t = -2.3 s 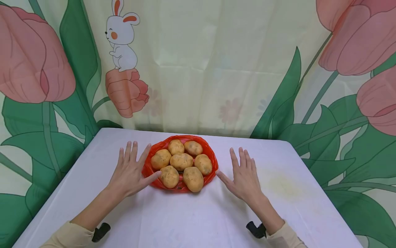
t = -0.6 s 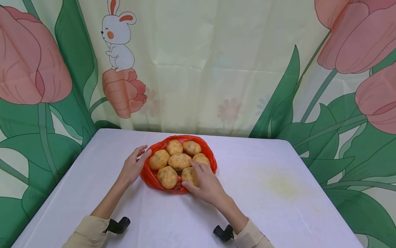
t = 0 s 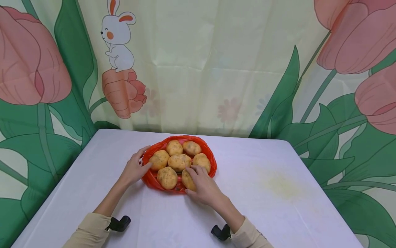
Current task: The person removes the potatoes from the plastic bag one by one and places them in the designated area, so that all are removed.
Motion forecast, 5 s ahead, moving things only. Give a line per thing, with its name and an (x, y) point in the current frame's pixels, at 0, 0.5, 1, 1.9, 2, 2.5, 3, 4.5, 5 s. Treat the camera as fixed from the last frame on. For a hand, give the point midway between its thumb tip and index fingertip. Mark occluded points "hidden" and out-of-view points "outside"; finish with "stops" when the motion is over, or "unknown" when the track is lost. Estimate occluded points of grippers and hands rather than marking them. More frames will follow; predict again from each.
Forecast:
yellow-brown potato: (190, 178) (190, 179) (193, 177) (214, 159) (217, 158) (226, 157) stops
right hand: (187, 180) (187, 180) (189, 178) (211, 159) (215, 158) (225, 157) (225, 156) (222, 156) (208, 158)

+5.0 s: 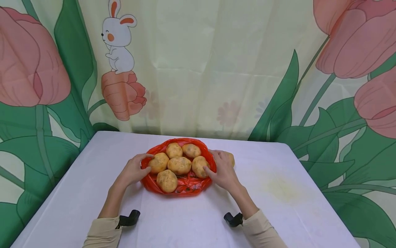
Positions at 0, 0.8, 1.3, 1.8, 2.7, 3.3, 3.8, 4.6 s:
yellow-brown potato: (200, 167) (200, 166) (200, 166) (200, 166) (203, 165) (211, 164) (217, 162) (228, 161)
right hand: (208, 160) (199, 165) (200, 167) (199, 166) (202, 166) (211, 166) (218, 163) (230, 162)

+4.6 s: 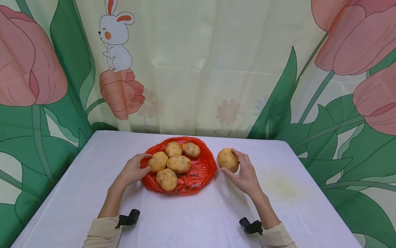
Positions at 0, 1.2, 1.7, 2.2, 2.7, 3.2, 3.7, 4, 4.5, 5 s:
yellow-brown potato: (228, 160) (245, 159) (248, 158) (246, 160) stops
right hand: (229, 160) (247, 158) (251, 157) (249, 158) (248, 159) (248, 160) (247, 161) (247, 161) (248, 160) (244, 159)

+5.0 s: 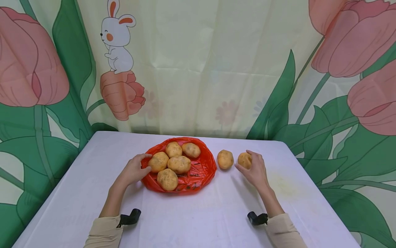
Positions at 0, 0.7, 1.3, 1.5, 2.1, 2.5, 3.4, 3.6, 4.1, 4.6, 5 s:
right hand: (244, 159) (229, 157) (216, 156) (213, 156) (200, 158) (195, 160) (187, 161) (186, 162) (180, 163) stops

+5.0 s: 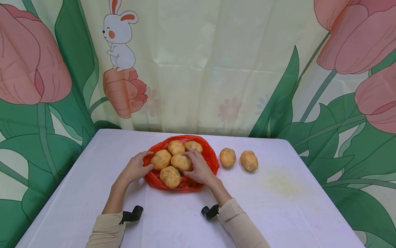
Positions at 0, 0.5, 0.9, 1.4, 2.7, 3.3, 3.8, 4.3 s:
yellow-brown potato: (182, 163) (185, 163) (190, 163) (195, 162) (226, 152) (243, 150) (254, 149) (263, 150)
right hand: (184, 163) (187, 165) (191, 165) (198, 163) (229, 154) (247, 152) (260, 150) (268, 150)

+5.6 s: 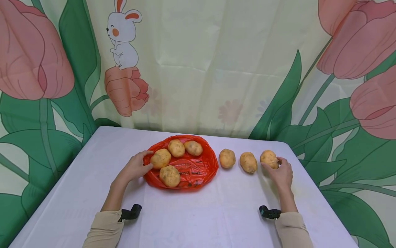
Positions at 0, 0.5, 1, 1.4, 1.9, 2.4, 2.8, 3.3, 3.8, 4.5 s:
right hand: (274, 162) (274, 165) (272, 164) (271, 161) (258, 157) (237, 157) (221, 158) (202, 161) (185, 167) (173, 173)

